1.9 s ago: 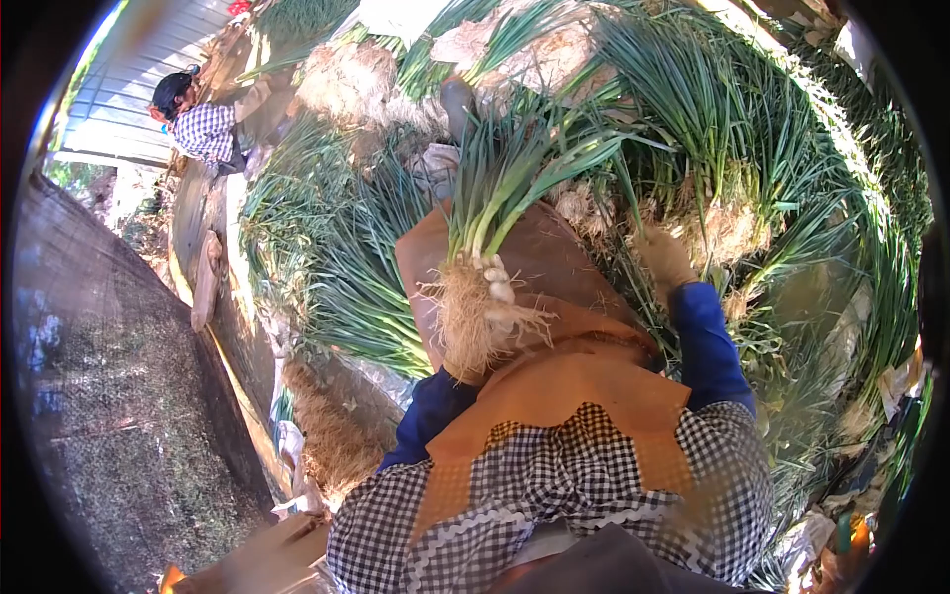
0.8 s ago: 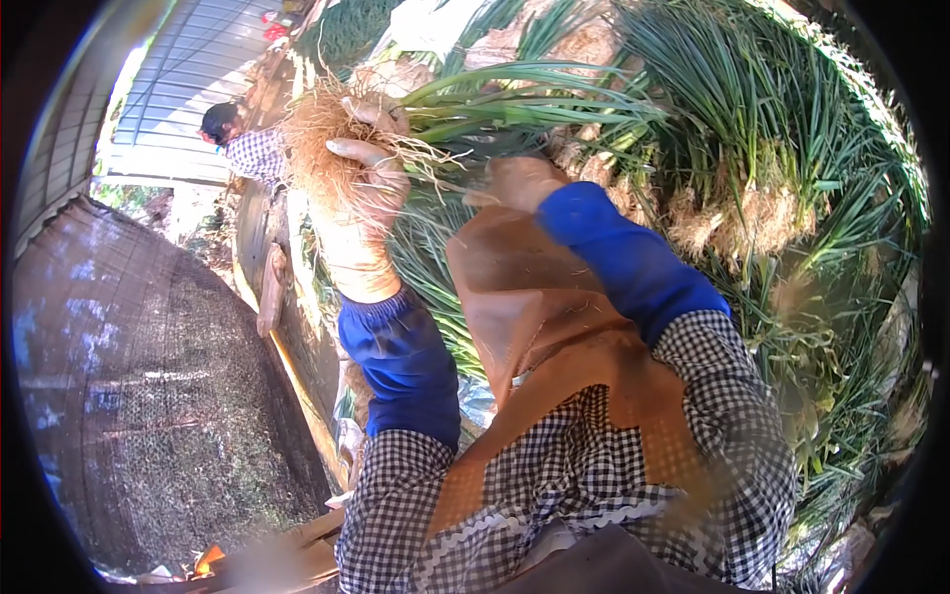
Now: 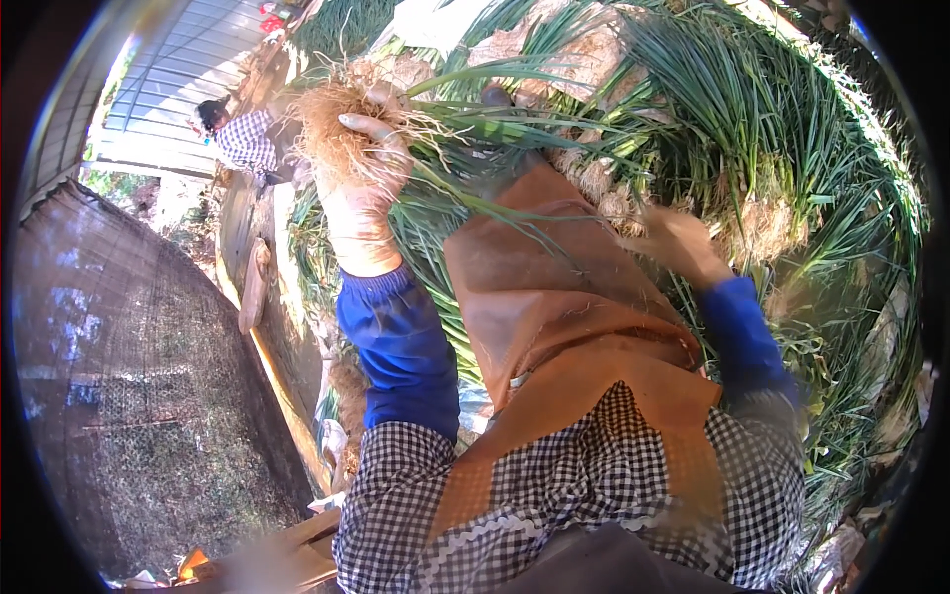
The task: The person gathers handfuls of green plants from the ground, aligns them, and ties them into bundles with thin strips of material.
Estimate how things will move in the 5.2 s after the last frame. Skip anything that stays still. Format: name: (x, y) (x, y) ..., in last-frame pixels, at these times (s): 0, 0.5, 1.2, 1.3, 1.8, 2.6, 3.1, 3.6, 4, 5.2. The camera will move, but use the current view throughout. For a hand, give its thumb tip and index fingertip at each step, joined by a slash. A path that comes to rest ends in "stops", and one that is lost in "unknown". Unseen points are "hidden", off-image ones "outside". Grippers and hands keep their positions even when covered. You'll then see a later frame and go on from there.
bunch of green garlic plants with roots: (427, 122) (364, 141) (422, 285) (453, 320) (444, 306) hidden hidden hidden hidden hidden
bunch of green garlic plants with roots: hidden hidden hidden hidden hidden (714, 189) (701, 209) (689, 207) (701, 203) (617, 198)
left hand: (327, 101)/(355, 77) (232, 139)/(249, 109) (438, 315)/(446, 295) (494, 340)/(501, 329) (488, 353)/(487, 350) (683, 245)/(692, 249) (680, 266)/(681, 268) (663, 256)/(673, 253) (677, 271)/(690, 272) (646, 247)/(646, 248)
right hand: (637, 255)/(653, 233) (598, 207)/(606, 205) (729, 231)/(735, 231) (729, 245)/(734, 247) (743, 312)/(747, 313) (713, 231)/(706, 221) (732, 280)/(748, 286) (738, 335)/(743, 338) (698, 205)/(699, 218) (742, 161)/(756, 165)

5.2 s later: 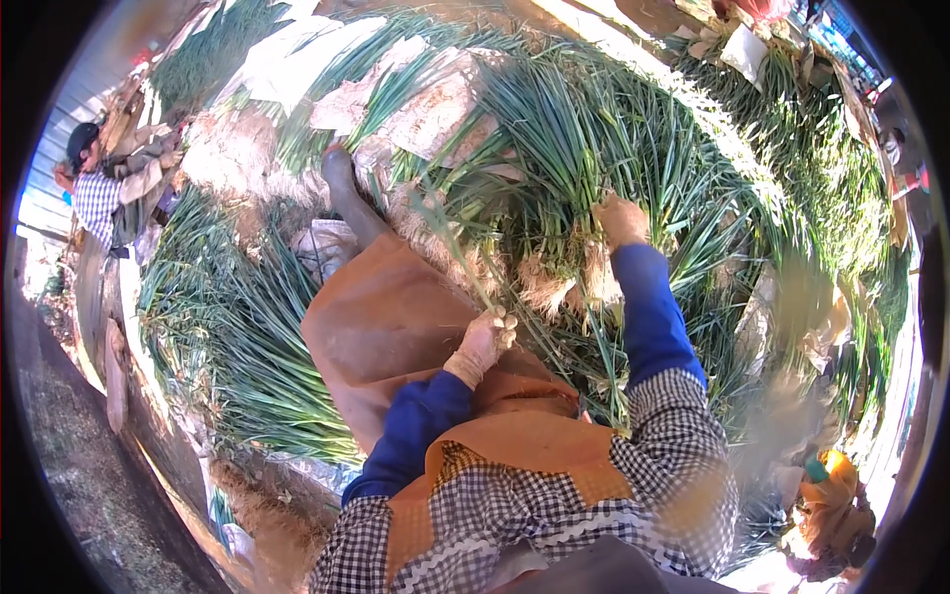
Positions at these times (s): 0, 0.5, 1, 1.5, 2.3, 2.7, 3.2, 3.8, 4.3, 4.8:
bunch of green garlic plants with roots: (468, 267) (546, 266) (506, 264) (507, 248) (512, 254) (508, 264) (497, 262) (498, 269) (484, 266) (489, 264)
left hand: (502, 312)/(503, 314) (561, 331)/(567, 327) (518, 312)/(517, 307) (536, 320)/(527, 308) (507, 310)/(518, 304) (518, 318)/(523, 318) (502, 305)/(513, 305) (510, 317)/(522, 318) (496, 310)/(504, 307) (507, 312)/(509, 308)
right hand: (595, 209)/(609, 210) (561, 280)/(555, 281) (570, 349)/(576, 356) (513, 266)/(527, 252) (542, 255)/(522, 265) (523, 277)/(532, 278) (591, 399)/(605, 398) (551, 259)/(524, 267) (604, 388)/(611, 378) (532, 342)/(532, 348)

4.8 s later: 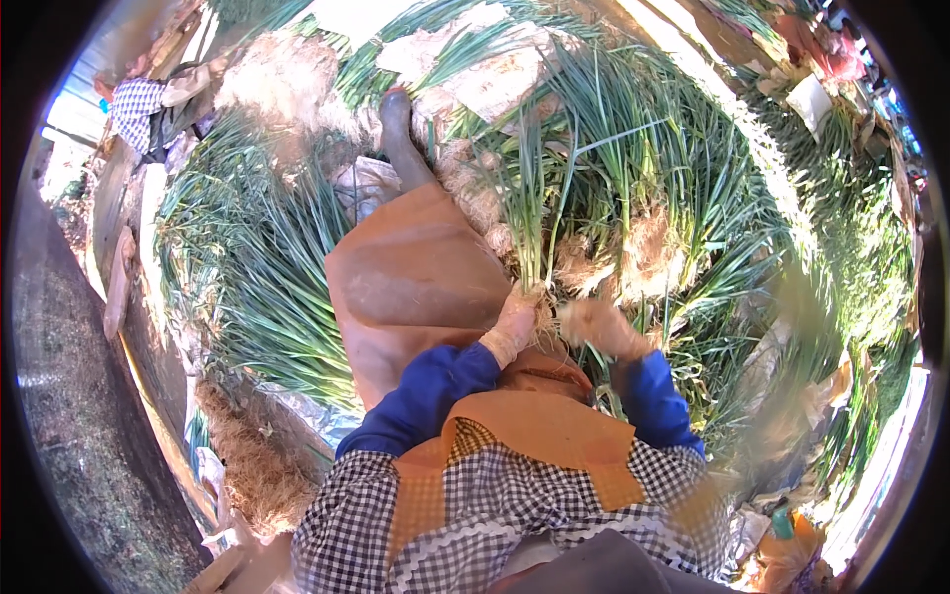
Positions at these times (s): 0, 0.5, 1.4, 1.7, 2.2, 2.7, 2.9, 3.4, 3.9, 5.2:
bunch of green garlic plants with roots: (533, 235) (528, 236) (543, 228) (546, 229) (541, 224) (542, 231) (540, 224) (545, 228) (544, 233) (509, 228)
right hand: (565, 318)/(562, 325) (556, 264)/(548, 268) (608, 314)/(617, 315) (536, 226)/(551, 211) (537, 229)/(549, 236) (589, 286)/(591, 284) (541, 267)/(557, 271) (568, 285)/(561, 277) (574, 273)/(564, 270) (603, 232)/(614, 240)

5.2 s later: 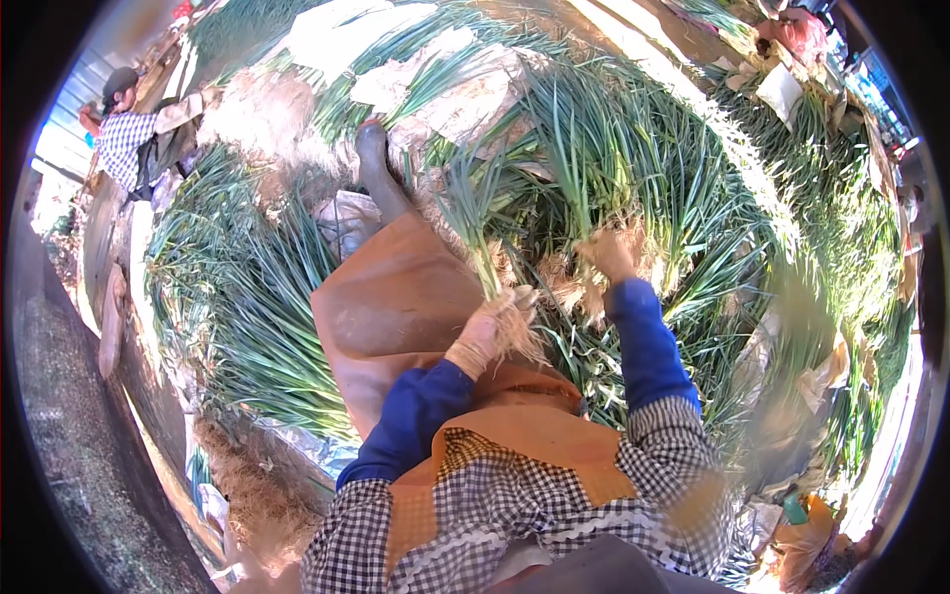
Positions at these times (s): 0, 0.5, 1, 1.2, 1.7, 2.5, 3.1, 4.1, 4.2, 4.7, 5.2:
bunch of green garlic plants with roots: (482, 252) (517, 270) (527, 273) (463, 261) (477, 256) (515, 274) (511, 264) (505, 265) (501, 269) (479, 259) (491, 252)
left hand: (510, 292)/(517, 290) (534, 316)/(539, 315) (545, 318)/(557, 315) (485, 288)/(495, 283) (503, 301)/(509, 296) (539, 317)/(543, 311) (530, 309)/(536, 306) (533, 315)/(538, 307) (529, 315)/(534, 307) (498, 291)/(510, 294) (510, 289)/(518, 285)
right hand: (577, 246)/(589, 252) (543, 289)/(549, 294) (602, 308)/(589, 322) (626, 345)/(618, 369) (614, 208)/(627, 209) (574, 345)/(573, 338) (539, 271)/(546, 278) (524, 288)/(527, 275) (529, 294)/(527, 284) (602, 346)/(593, 351) (597, 277)/(611, 282)

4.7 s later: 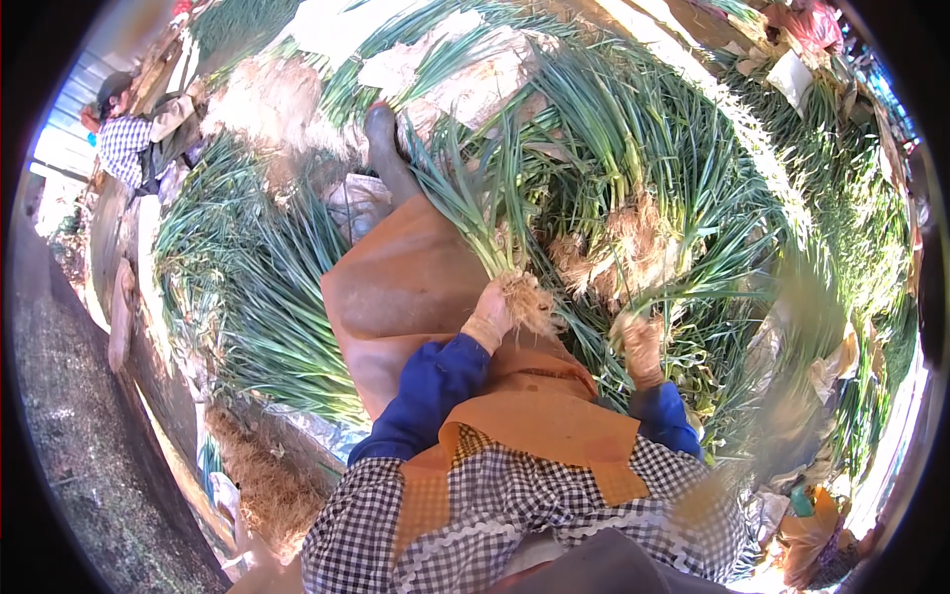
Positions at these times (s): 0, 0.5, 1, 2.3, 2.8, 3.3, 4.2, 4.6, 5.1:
bunch of green garlic plants with roots: (493, 241) (506, 233) (495, 239) (501, 245) (510, 250) (512, 241) (527, 257) stops
left hand: (513, 272)/(524, 275) (524, 270)/(533, 266) (512, 282)/(525, 281) (529, 285)/(538, 281) (535, 302)/(535, 293) (534, 303)/(535, 294) (566, 304)/(577, 301) (569, 311)/(568, 307) (554, 302)/(556, 292)
right hand: (616, 328)/(607, 333) (610, 260)/(623, 265) (631, 180)/(637, 184) (599, 309)/(606, 303) (567, 206)/(552, 203) (517, 234)/(519, 230) (583, 281)/(585, 272) (569, 243)/(578, 252) (589, 274)/(593, 273)

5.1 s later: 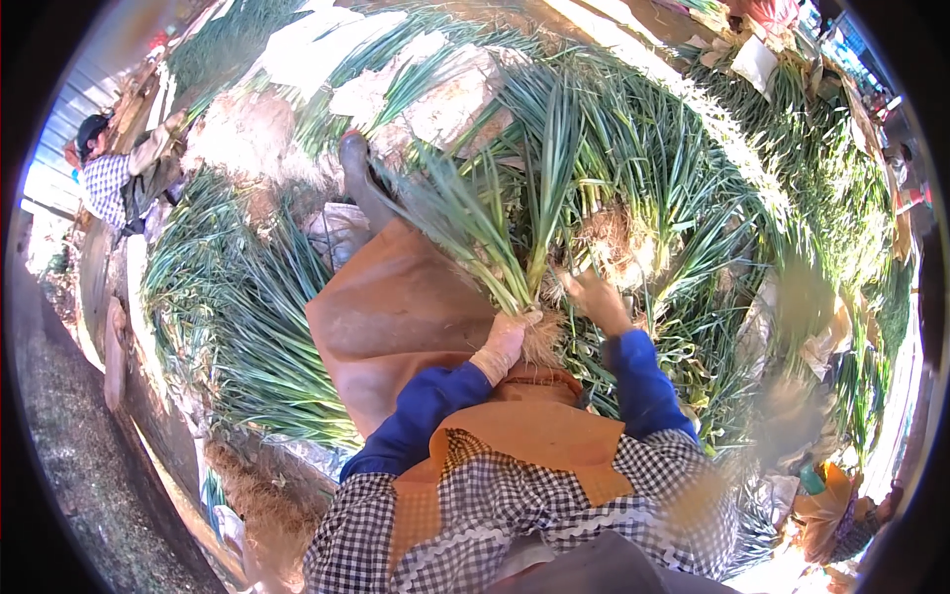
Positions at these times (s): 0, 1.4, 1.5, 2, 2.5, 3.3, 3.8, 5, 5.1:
bunch of green garlic plants with roots: (508, 267) (492, 265) (497, 259) (492, 262) (490, 262) (479, 265) (503, 275) (479, 274) (483, 273)
left hand: (536, 312)/(537, 302) (518, 306)/(531, 301) (512, 304)/(528, 297) (515, 306)/(531, 301) (491, 302)/(515, 296) (523, 314)/(538, 302) (544, 328)/(557, 321) (523, 321)/(541, 317) (523, 321)/(541, 318)
right hand: (567, 281)/(572, 280) (613, 286)/(616, 302) (571, 301)/(578, 307) (527, 245)/(520, 249) (610, 383)/(618, 384) (590, 255)/(585, 254) (558, 289)/(549, 284) (528, 269)/(521, 278) (524, 270)/(522, 280)

